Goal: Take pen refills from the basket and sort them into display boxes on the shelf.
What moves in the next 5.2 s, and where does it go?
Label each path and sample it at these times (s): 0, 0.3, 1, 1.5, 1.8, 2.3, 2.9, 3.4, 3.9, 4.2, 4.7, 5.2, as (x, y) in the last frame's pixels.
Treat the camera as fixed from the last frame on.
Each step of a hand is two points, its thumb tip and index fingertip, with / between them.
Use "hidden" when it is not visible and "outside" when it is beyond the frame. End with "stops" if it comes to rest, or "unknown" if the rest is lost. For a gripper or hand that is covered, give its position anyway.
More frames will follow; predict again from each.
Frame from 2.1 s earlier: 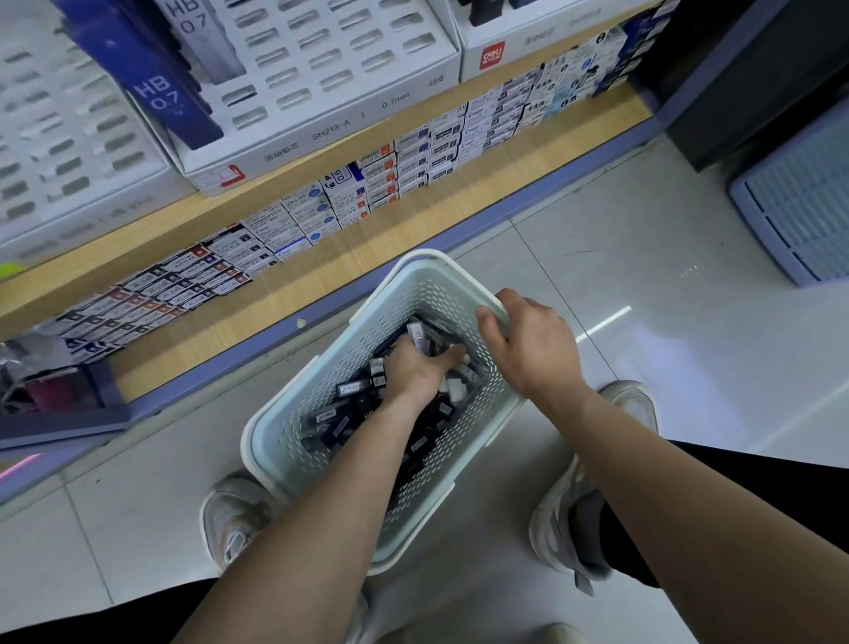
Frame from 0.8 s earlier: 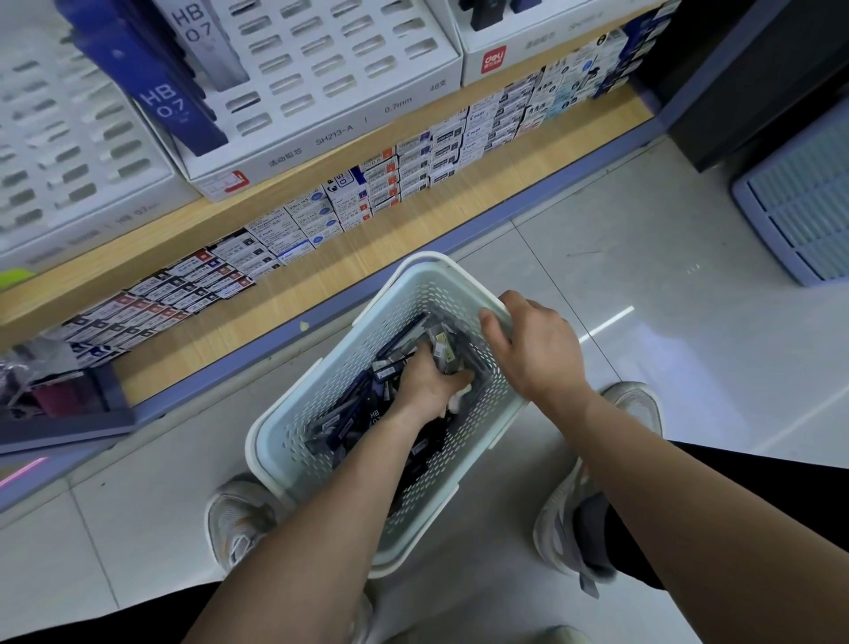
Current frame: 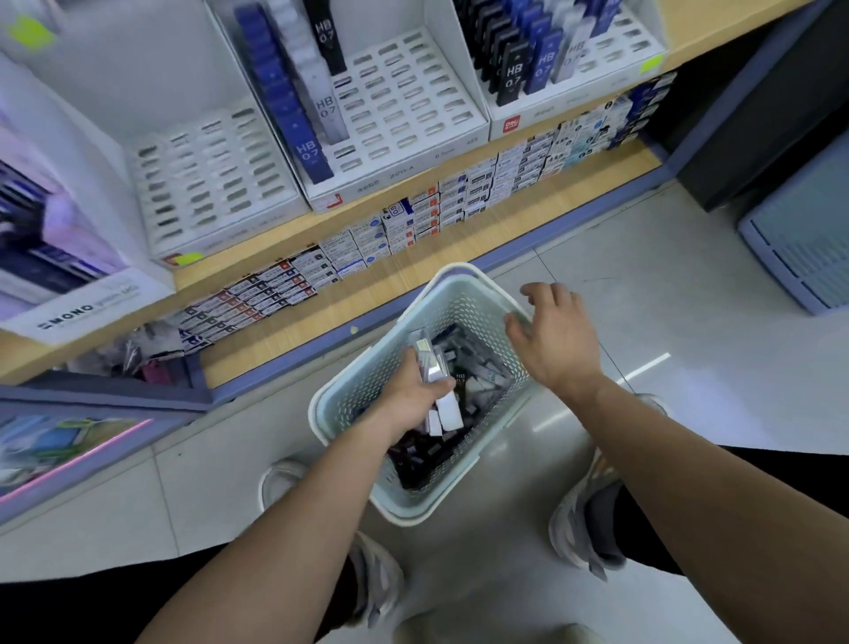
white-capped clear lead case: (435, 378) (417, 344) (433, 275) (430, 247) (454, 230) (166, 88) (101, 92) (75, 106) (39, 97) stops
white-capped clear lead case: hidden hidden (417, 338) (370, 281) (363, 281) (150, 294) (28, 286) (14, 288) (29, 273) (39, 262) (93, 209) (140, 187)
left hand: (452, 376)/(431, 351) (440, 350)/(426, 315) (447, 330)/(421, 265) (400, 274)/(377, 207) (395, 283)/(364, 219) (183, 269)/(139, 206) (74, 273)/(23, 214) (63, 276)/(4, 219) (63, 250)/outside (92, 235)/(45, 190) (106, 232)/(40, 168) (124, 245)/(74, 188)
right hand: (511, 313)/(526, 294) (455, 335)/(437, 317) (464, 331)/(469, 334) (482, 249)/(483, 234) (488, 232)/(507, 180) (178, 41)/outside (95, 68)/(95, 59) (38, 56)/(16, 48) (75, 199)/(50, 195) (101, 305)/(95, 257) (187, 203)/(137, 185) (185, 181)/(182, 100)

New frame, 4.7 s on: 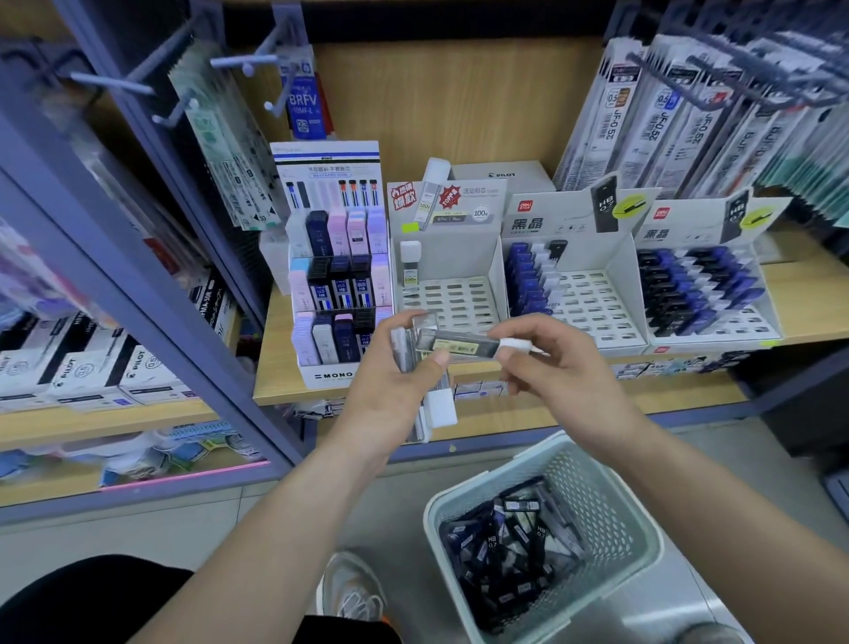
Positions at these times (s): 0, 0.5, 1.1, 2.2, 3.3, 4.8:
white-capped clear lead case: (472, 347) (492, 341) (457, 257) (431, 262) stops
white-capped clear lead case: (439, 392) (446, 398) (421, 394) (417, 388) (483, 305) (456, 260)
left hand: (448, 352)/(435, 312) (458, 363)/(447, 327) (430, 378)/(423, 345) (428, 367)/(417, 335) (427, 361)/(427, 351) (423, 347)/(425, 337)
right hand: (501, 353)/(490, 339) (509, 343)/(523, 304) (463, 245)/(467, 241) (437, 254)/(434, 239) (506, 293)/(512, 274) (455, 355)/(451, 352)

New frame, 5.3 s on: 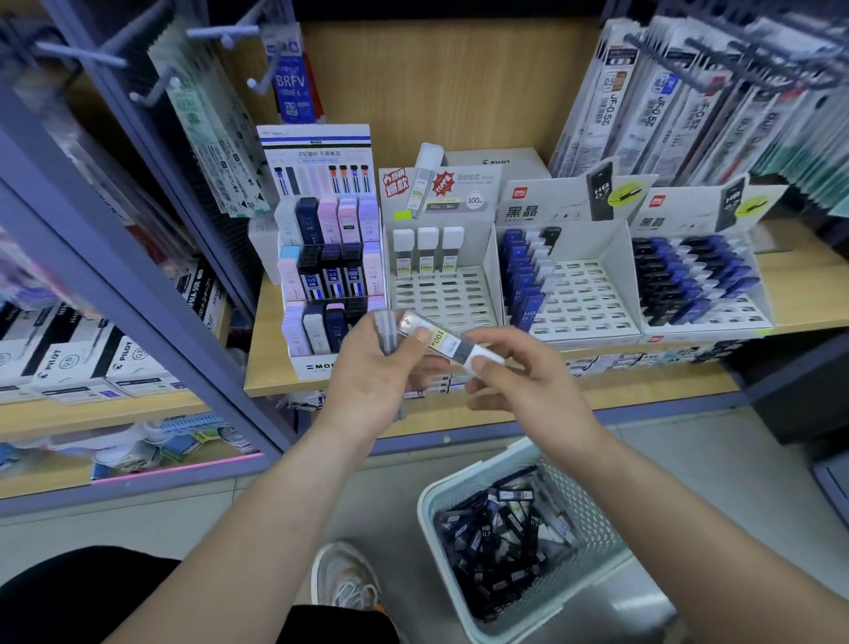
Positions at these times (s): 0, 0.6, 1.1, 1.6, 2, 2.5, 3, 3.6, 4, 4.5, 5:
white-capped clear lead case: (451, 345) (493, 246) (481, 251) stops
translucent grey HB lead case: hidden hidden hidden (426, 396) (418, 387) (434, 385) (460, 351) (483, 334) (607, 307) (563, 301) (548, 300)
translucent grey HB lead case: hidden hidden hidden (413, 380) (406, 369) (421, 362) (423, 357) (421, 357) (484, 342) (485, 304) (494, 304)
left hand: (424, 327)/(424, 322) (438, 364)/(428, 355) (440, 371)/(432, 360) (437, 371)/(439, 363) (426, 359)/(433, 365) (452, 357)/(466, 359) (454, 357)/(458, 352) (451, 359)/(451, 357) (500, 347)/(514, 342) (492, 318)/(508, 318) (501, 324)/(516, 320)
right hand: (474, 361)/(463, 341) (500, 236)/(504, 230) (487, 238)/(482, 233) (482, 225)/(472, 220) (486, 228)/(477, 226) (442, 340)/(436, 338) (475, 326)/(476, 314) (508, 315)/(510, 298) (634, 281)/(644, 269) (593, 289)/(596, 283) (570, 283)/(558, 278)

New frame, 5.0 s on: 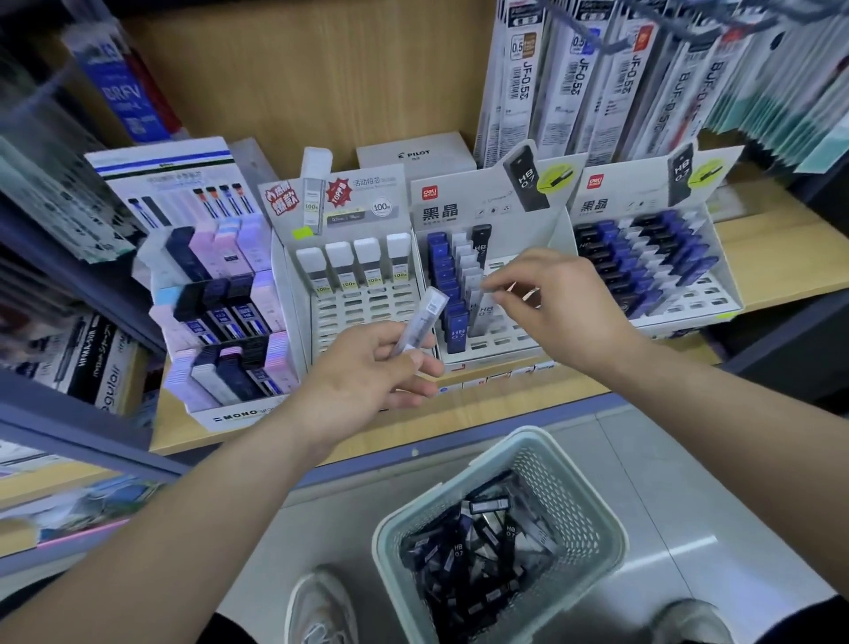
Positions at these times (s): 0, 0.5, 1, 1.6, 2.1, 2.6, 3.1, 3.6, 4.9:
translucent grey HB lead case: (419, 323) (443, 314) (460, 310) (494, 319) (482, 324) stops
left hand: (417, 353)/(434, 347) (433, 349)/(454, 338) (452, 359)/(456, 341) (439, 400)/(427, 345) (437, 393)/(429, 341) (468, 541)/(461, 508) (486, 571)/(457, 514) (497, 591)/(482, 537) (498, 606)/(489, 550)
right hand: (496, 293)/(482, 289) (467, 279)/(461, 291) (486, 283)/(485, 268) (510, 301)/(503, 294) (488, 315)/(475, 308) (578, 468)/(579, 447) (578, 480)/(581, 495) (575, 476)/(587, 502) (570, 476)/(583, 499)

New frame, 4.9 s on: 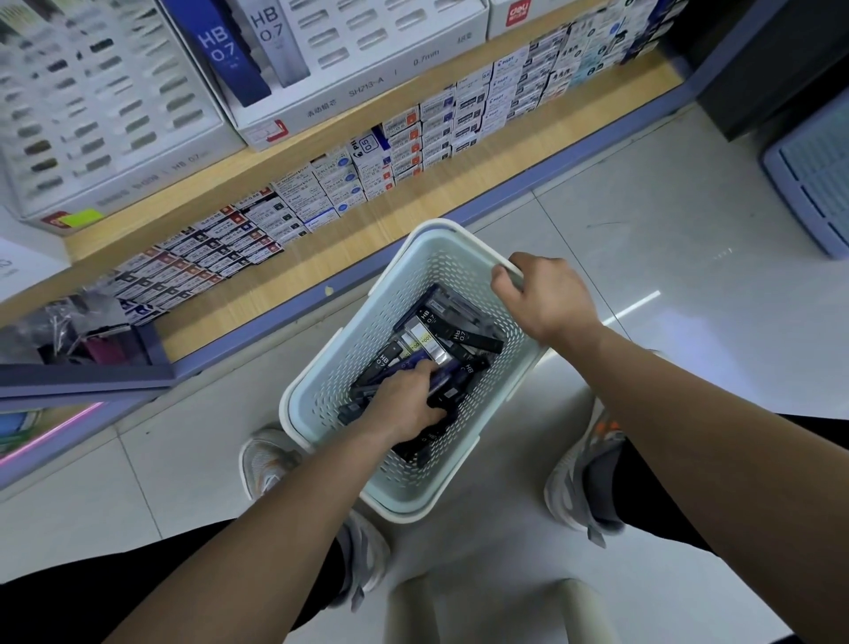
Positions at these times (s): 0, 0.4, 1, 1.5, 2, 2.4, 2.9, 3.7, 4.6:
pale green plastic basket: (414, 369) (414, 370) (416, 370) (431, 359) stops
black HB lead case: hidden hidden hidden hidden (401, 324) (391, 191) (298, 106) outside outside
blue HB lead case: hidden hidden (443, 334) (393, 275) (269, 247) (326, 207) (192, 135) outside outside
translucent grey HB lead case: hidden hidden hidden hidden (230, 297) (273, 240) (160, 173) outside outside
blue HB lead case: hidden hidden (424, 327) (361, 288) (322, 237) (284, 187) (158, 113) outside outside
left hand: (446, 411)/(431, 365) (444, 409)/(431, 365) (451, 347)/(440, 340) (445, 334)/(414, 297) (312, 283)/(335, 299) (357, 249)/(347, 246) (234, 156)/(236, 173) (84, 0)/(39, 6) outside
right hand: (499, 265)/(517, 287) (500, 266)/(516, 289) (499, 267)/(511, 279) (375, 272)/(406, 248) (439, 196)/(448, 199) (424, 141)/(392, 70) (355, 14)/outside outside outside

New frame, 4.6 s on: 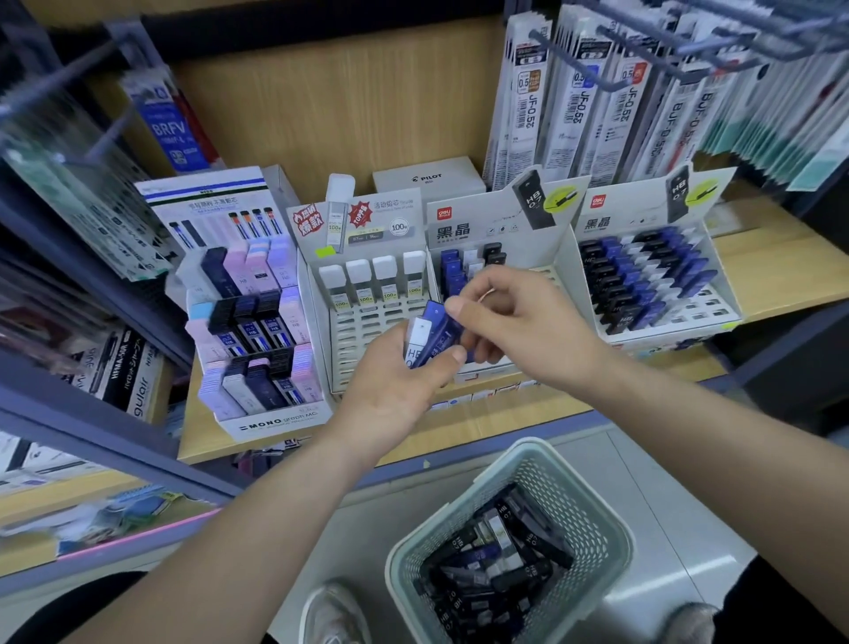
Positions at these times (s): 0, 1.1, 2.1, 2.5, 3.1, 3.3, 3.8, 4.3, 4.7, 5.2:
blue HB lead case: (444, 333) (535, 256) (511, 264) (516, 258) stops
translucent grey HB lead case: (417, 341) (423, 347) (442, 348) (455, 337) (517, 309) (553, 267) (533, 265) (536, 261) (530, 259) (542, 247)
blue HB lead case: (430, 325) (440, 336) (427, 343) (437, 332) (461, 334) (450, 332) (443, 336) (439, 337) (440, 335) (473, 322)
left hand: (460, 347)/(454, 350) (440, 360)/(444, 349) (451, 358)/(449, 345) (464, 347)/(459, 335) (478, 345)/(481, 339) (452, 350)/(467, 343) (442, 351)/(457, 337) (440, 351)/(454, 335) (440, 354)/(453, 343) (470, 347)/(485, 336)
right hand: (451, 301)/(463, 318) (554, 244)/(547, 233) (528, 254)/(509, 237) (471, 300)/(472, 313) (540, 280)/(546, 271) (577, 237)/(580, 225) (553, 251)/(548, 246) (556, 248)/(545, 243) (550, 253)/(530, 232) (523, 283)/(507, 279)

